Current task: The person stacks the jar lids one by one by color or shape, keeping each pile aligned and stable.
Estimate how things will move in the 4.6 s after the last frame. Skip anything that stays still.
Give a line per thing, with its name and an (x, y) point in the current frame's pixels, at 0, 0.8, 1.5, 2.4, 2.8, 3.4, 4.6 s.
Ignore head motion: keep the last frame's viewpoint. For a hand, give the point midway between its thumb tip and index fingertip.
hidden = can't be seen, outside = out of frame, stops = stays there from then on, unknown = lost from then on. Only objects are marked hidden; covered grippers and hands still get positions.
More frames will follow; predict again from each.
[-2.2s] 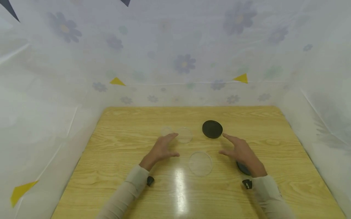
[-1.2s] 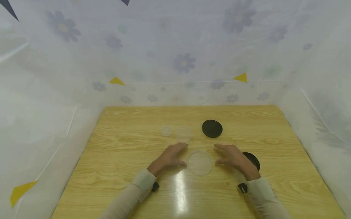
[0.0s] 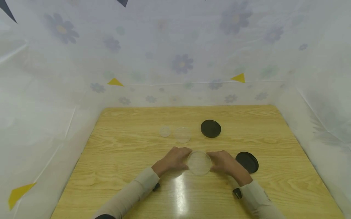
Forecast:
large clear lid: (199, 163) (197, 161) (188, 156) (177, 155) (174, 156) stops
left hand: (191, 160) (190, 160) (182, 154) (171, 153) (169, 156) (167, 157) (166, 145)
right hand: (211, 161) (208, 159) (198, 153) (184, 152) (184, 156) (181, 157) (193, 145)

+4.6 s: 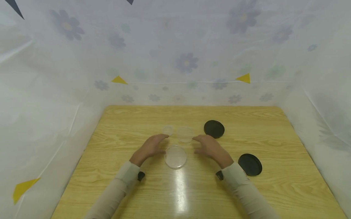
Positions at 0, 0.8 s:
left hand: (168, 144) (174, 134)
right hand: (196, 145) (198, 133)

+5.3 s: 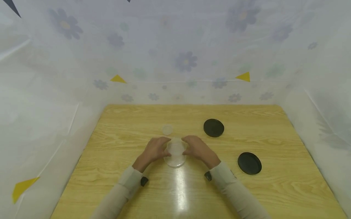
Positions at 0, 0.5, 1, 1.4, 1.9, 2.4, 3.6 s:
medium clear lid: (176, 147) (175, 152) (175, 154) stops
left hand: (172, 148) (171, 152) (171, 154) (170, 155) (170, 155) (169, 150) (167, 135)
right hand: (184, 147) (183, 151) (182, 154) (182, 156) (183, 156) (183, 146) (181, 133)

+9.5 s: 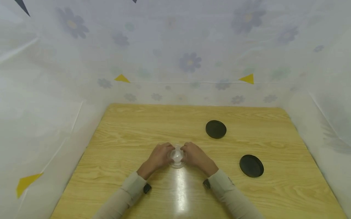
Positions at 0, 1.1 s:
left hand: (176, 156) (186, 151)
right hand: (183, 156) (199, 156)

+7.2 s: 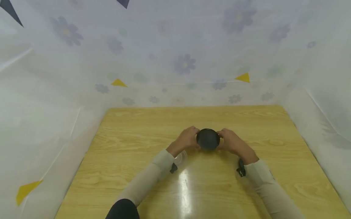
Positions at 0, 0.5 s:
black round lid: (208, 139) (205, 146)

